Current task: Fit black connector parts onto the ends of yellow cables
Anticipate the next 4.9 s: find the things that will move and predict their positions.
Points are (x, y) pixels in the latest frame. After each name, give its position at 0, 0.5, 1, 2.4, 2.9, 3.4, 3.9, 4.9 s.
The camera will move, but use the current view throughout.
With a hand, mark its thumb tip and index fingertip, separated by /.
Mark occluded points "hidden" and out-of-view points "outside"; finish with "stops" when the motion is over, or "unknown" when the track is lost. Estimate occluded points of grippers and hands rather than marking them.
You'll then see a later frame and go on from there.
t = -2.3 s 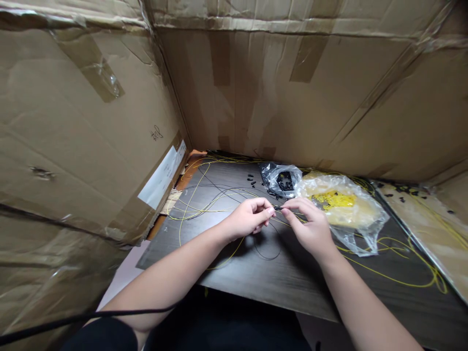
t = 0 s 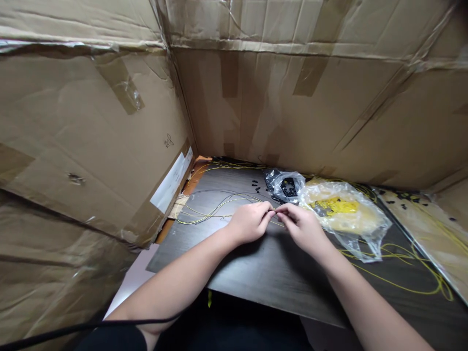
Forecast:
yellow and black cable: (274, 214) (276, 214) (263, 218) (277, 220) (274, 228) (276, 242) (280, 243) (281, 237)
left hand: (275, 214)/(273, 216) (278, 213)/(274, 220) (280, 210)/(282, 206) (284, 213)/(279, 210) (285, 216)/(281, 212) (289, 222)/(286, 213) (289, 220)/(286, 216) (283, 210)/(277, 205)
right hand: (277, 215)/(273, 216) (284, 216)/(278, 209) (290, 214)/(286, 207) (276, 226)/(276, 235) (271, 241)/(278, 249) (290, 222)/(293, 204) (292, 221)/(291, 217) (279, 235)/(277, 247)

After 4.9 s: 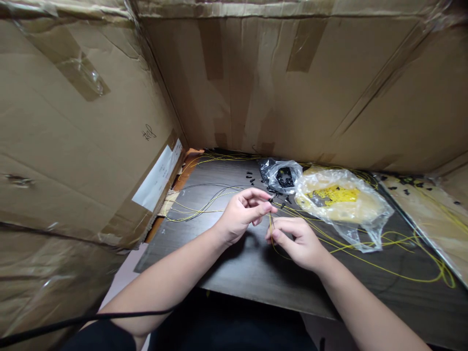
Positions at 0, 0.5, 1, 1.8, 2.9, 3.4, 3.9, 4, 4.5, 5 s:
yellow and black cable: (273, 234) (269, 229) (269, 234) (269, 245) (271, 248) (272, 246) (276, 244) (276, 244) (272, 248) (271, 249)
left hand: (274, 206)/(268, 200) (273, 206)/(268, 200) (271, 202)/(266, 198) (282, 217)/(276, 209) (285, 221)/(282, 211) (278, 212)/(275, 206) (275, 208)/(272, 203) (276, 209)/(272, 203) (283, 217)/(279, 209) (286, 221)/(284, 214)
right hand: (271, 232)/(269, 245) (269, 234)/(272, 250) (275, 222)/(274, 213) (268, 231)/(271, 241) (288, 221)/(286, 214) (278, 224)/(276, 223) (276, 227)/(277, 236) (275, 228)/(277, 237) (291, 221)/(290, 213) (292, 221)/(290, 219)

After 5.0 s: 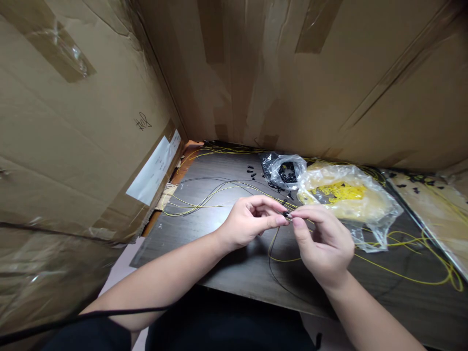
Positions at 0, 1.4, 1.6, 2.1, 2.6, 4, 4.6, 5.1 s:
left hand: (289, 221)/(286, 212) (289, 220)/(283, 214) (287, 218)/(283, 213) (289, 220)/(283, 215) (287, 218)/(284, 210) (272, 201)/(271, 196) (269, 200)/(269, 196) (273, 203)/(271, 199)
right hand: (294, 221)/(293, 218) (291, 221)/(291, 218) (290, 222)/(292, 215) (292, 221)/(292, 220) (291, 223)/(299, 209) (298, 208)/(292, 210) (321, 193)/(322, 189) (328, 193)/(325, 195)

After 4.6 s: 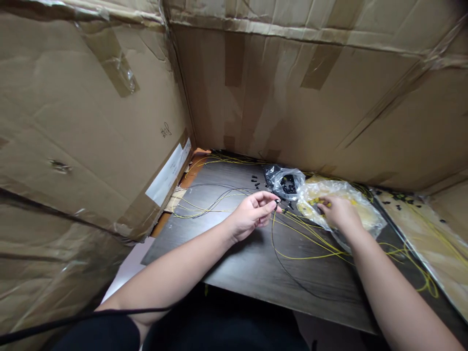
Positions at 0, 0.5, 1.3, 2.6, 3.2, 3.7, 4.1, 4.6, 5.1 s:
small yellow connector part: hidden (325, 205) (287, 205) (289, 213) (286, 218) (287, 218) (288, 214) (286, 216) (281, 206)
left hand: (279, 205)/(277, 202) (283, 208)/(279, 205) (285, 209)/(281, 207) (290, 218)/(284, 217) (287, 222)/(285, 225) (287, 224)/(287, 222) (287, 218)/(284, 215) (284, 223)/(284, 222) (283, 209)/(280, 203)
right hand: (318, 204)/(319, 201) (325, 205)/(322, 206) (294, 213)/(294, 210) (293, 220)/(290, 215) (288, 220)/(287, 222) (289, 220)/(285, 219) (291, 218)/(289, 212) (288, 217)/(284, 219) (300, 197)/(294, 195)

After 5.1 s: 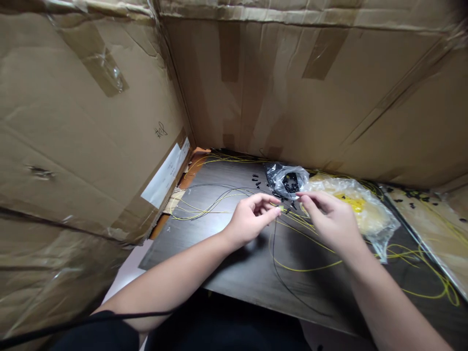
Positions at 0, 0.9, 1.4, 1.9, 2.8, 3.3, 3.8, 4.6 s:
small yellow connector part: (282, 208) (280, 211) (279, 211) (279, 209) (280, 210) (283, 210) (286, 213) (288, 217)
small black connector part: hidden hidden hidden hidden (294, 186) (288, 209) (289, 213) (291, 217)
left hand: (283, 211)/(281, 204) (282, 211)/(281, 208) (281, 211)/(280, 208) (281, 210)/(280, 208) (281, 212)/(279, 209) (284, 213)/(284, 207) (288, 217)/(285, 212) (288, 221)/(288, 217)
right hand: (302, 198)/(296, 196) (293, 180)/(290, 179) (292, 183)/(290, 182) (292, 191)/(293, 191) (294, 185)/(295, 185) (294, 215)/(290, 211) (293, 219)/(290, 214) (295, 224)/(290, 220)

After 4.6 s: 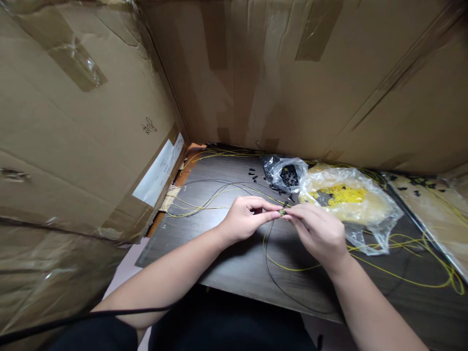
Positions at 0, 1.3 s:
right hand: (290, 218)/(284, 215) (283, 213)/(285, 225)

